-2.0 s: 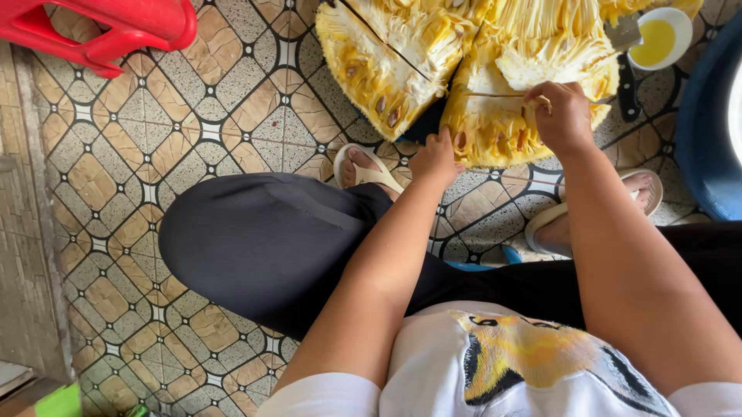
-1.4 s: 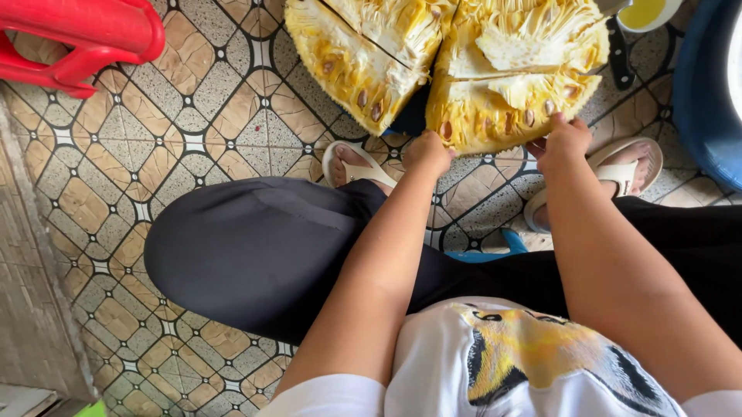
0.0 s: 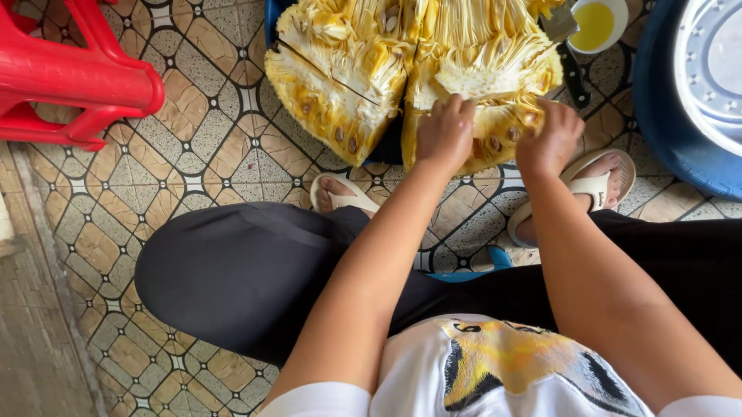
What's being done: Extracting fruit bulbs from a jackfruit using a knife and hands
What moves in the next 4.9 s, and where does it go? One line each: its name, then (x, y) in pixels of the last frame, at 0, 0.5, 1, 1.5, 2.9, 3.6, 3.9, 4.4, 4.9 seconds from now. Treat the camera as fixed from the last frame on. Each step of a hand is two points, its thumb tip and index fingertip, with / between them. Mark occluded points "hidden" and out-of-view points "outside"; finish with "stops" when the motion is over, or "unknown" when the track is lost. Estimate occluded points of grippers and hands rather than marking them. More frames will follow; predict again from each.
left hand: (470, 124)/(470, 110) (469, 141)/(474, 124) (476, 142)/(480, 124) (445, 122)/(446, 108) (451, 123)/(447, 99) (489, 134)/(496, 124) (489, 133)/(494, 128) (488, 131)/(494, 122) (494, 130)/(493, 120)
right hand: (529, 131)/(538, 107) (499, 142)/(498, 124) (504, 143)/(494, 124) (589, 79)/(592, 47) (619, 48)/(609, 49) (509, 131)/(509, 115) (510, 125)/(516, 118) (554, 119)/(556, 110) (564, 96)/(566, 92)

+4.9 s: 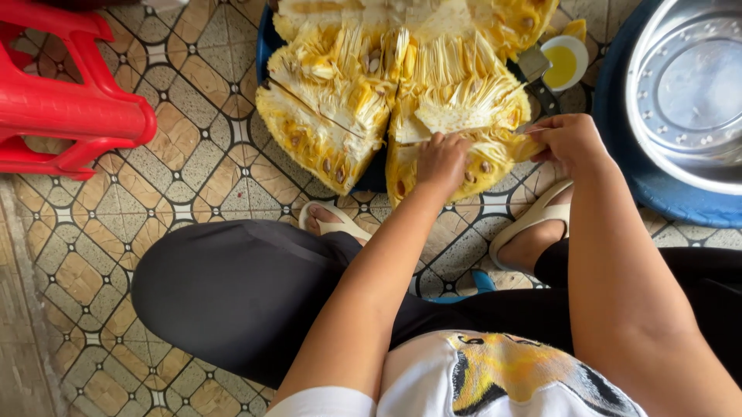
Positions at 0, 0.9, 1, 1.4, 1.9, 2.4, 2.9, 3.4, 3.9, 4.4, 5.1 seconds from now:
yellow jackfruit bulb: (527, 147) (357, 73) (341, 68) (408, 76) (448, 88) (420, 81) (398, 73) (401, 68) (419, 90) (367, 51) (410, 83)
cut jackfruit wedge: (466, 166) (448, 176) stops
left hand: (469, 162)/(468, 152) (354, 79)/(367, 69) (341, 77)/(347, 64) (408, 88)/(393, 71) (455, 101)/(443, 91) (415, 76)/(421, 69) (406, 81)/(413, 64) (407, 85)/(415, 68) (429, 100)/(432, 91) (375, 64)/(386, 61) (423, 98)/(411, 80)
right hand: (530, 132)/(532, 128) (466, 57)/(455, 69) (478, 81)/(455, 81) (437, 71)/(439, 41) (460, 94)/(453, 67) (478, 70)/(459, 47) (438, 92)/(439, 86) (442, 82)/(438, 92) (430, 74)/(434, 72) (484, 28)/(476, 26) (426, 73)/(425, 63)

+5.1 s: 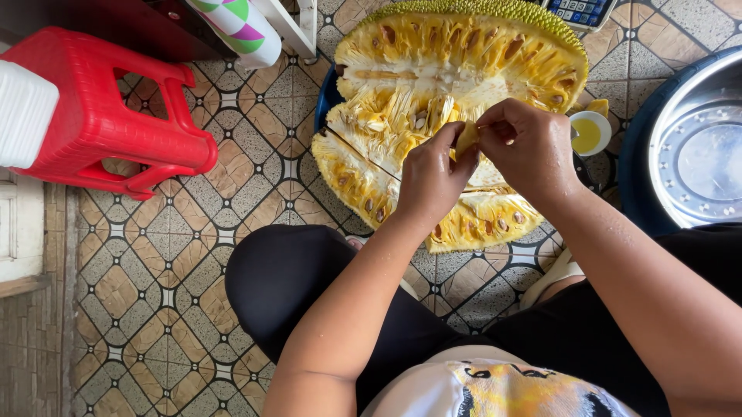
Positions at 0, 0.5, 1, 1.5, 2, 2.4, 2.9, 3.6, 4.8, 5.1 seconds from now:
yellow jackfruit bulb: (467, 138) (416, 113) (425, 116) (415, 110) (441, 130) (602, 145) (717, 159) stops
left hand: (479, 151)/(468, 135) (407, 108)/(414, 100) (434, 112)/(428, 104) (417, 109)/(414, 100) (454, 132)/(448, 120) (474, 137)/(471, 129) (452, 178)/(451, 173) (451, 215)/(426, 190) (422, 222)/(430, 211) (421, 238)/(417, 230)
right hand: (481, 131)/(482, 123) (539, 84)/(535, 82) (459, 146)/(462, 119) (483, 130)/(472, 109) (461, 140)/(459, 122) (628, 144)/(631, 136) (546, 188)/(550, 179) (548, 169)/(540, 166) (452, 231)/(444, 214) (445, 244)/(439, 239)

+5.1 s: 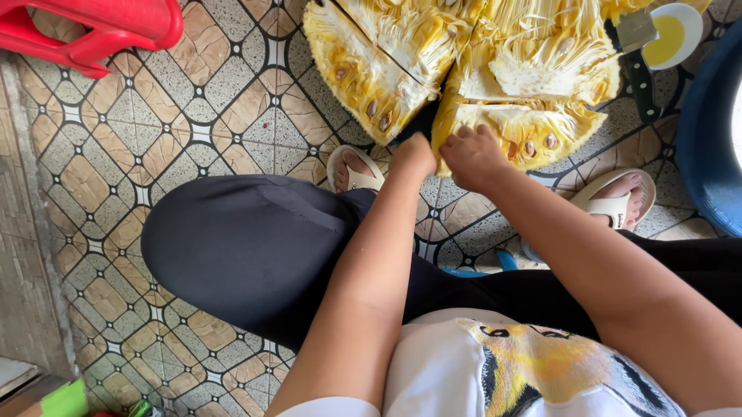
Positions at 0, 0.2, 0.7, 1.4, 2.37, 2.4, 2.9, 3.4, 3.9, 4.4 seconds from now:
yellow jackfruit bulb: hidden hidden hidden hidden hidden hidden hidden (486, 157) (544, 100) (559, 87)
left hand: (429, 157)/(424, 147) (438, 165)/(445, 171) (439, 149)/(445, 170) (451, 160)/(448, 166) (447, 161)/(446, 169) (447, 161)/(445, 169) (440, 168)/(439, 170) (435, 172)/(435, 167) (476, 107)/(468, 105) (538, 83)/(525, 83)
right hand: (455, 167)/(450, 160) (450, 160)/(448, 164) (447, 155)/(446, 164) (449, 182)/(452, 162) (453, 160)/(457, 159) (455, 158)/(459, 159) (459, 163)/(462, 169) (477, 159)/(483, 149) (549, 83)/(535, 74) (565, 80)/(556, 65)

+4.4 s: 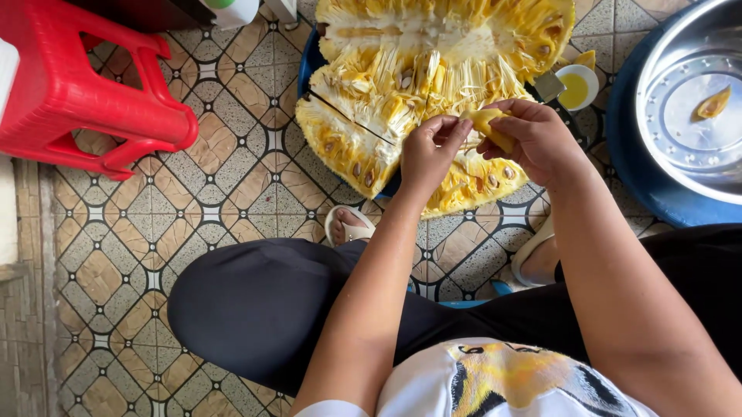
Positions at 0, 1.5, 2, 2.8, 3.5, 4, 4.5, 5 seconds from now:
yellow jackfruit bulb: (492, 125) (480, 130) (563, 155) (679, 118) stops
left hand: (475, 123)/(468, 126) (477, 124)/(480, 143) (444, 111)/(437, 118) (420, 205)/(422, 205) (425, 215)/(429, 213) (427, 212)/(432, 208) (445, 200)/(449, 198) (439, 203)/(436, 201)
right hand: (496, 120)/(487, 113) (471, 135)/(474, 125) (555, 130)/(558, 140) (442, 209)/(440, 212) (457, 212)/(456, 216) (464, 209)/(463, 208) (462, 194)/(457, 194) (461, 196)/(455, 197)

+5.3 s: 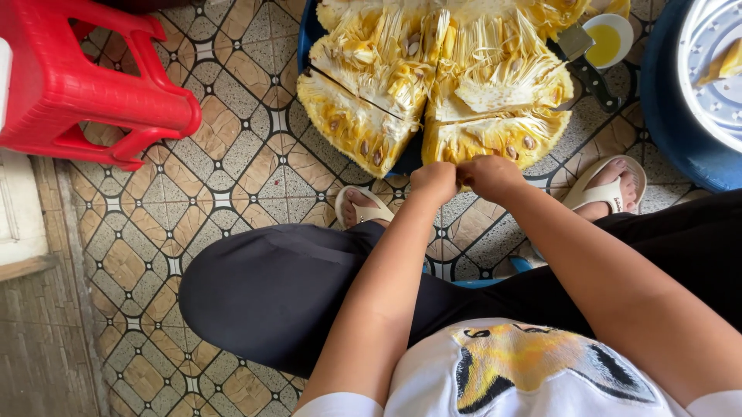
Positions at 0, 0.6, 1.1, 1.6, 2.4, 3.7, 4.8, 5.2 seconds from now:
cut jackfruit wedge: (492, 140) (493, 144) (496, 144) (495, 143) (492, 144) (480, 152) stops
left hand: (449, 181)/(449, 181) (461, 199)/(458, 203) (451, 184)/(450, 181) (452, 188)/(452, 183) (461, 196)/(459, 199) (473, 115)/(463, 69) (392, 90)/(392, 84) (409, 104)/(408, 100)
right hand: (467, 180)/(461, 178) (474, 181)/(463, 176) (460, 185)/(453, 173) (469, 168)/(467, 170) (471, 166)/(470, 174) (471, 108)/(469, 99) (597, 84)/(583, 80) (492, 126)/(479, 109)

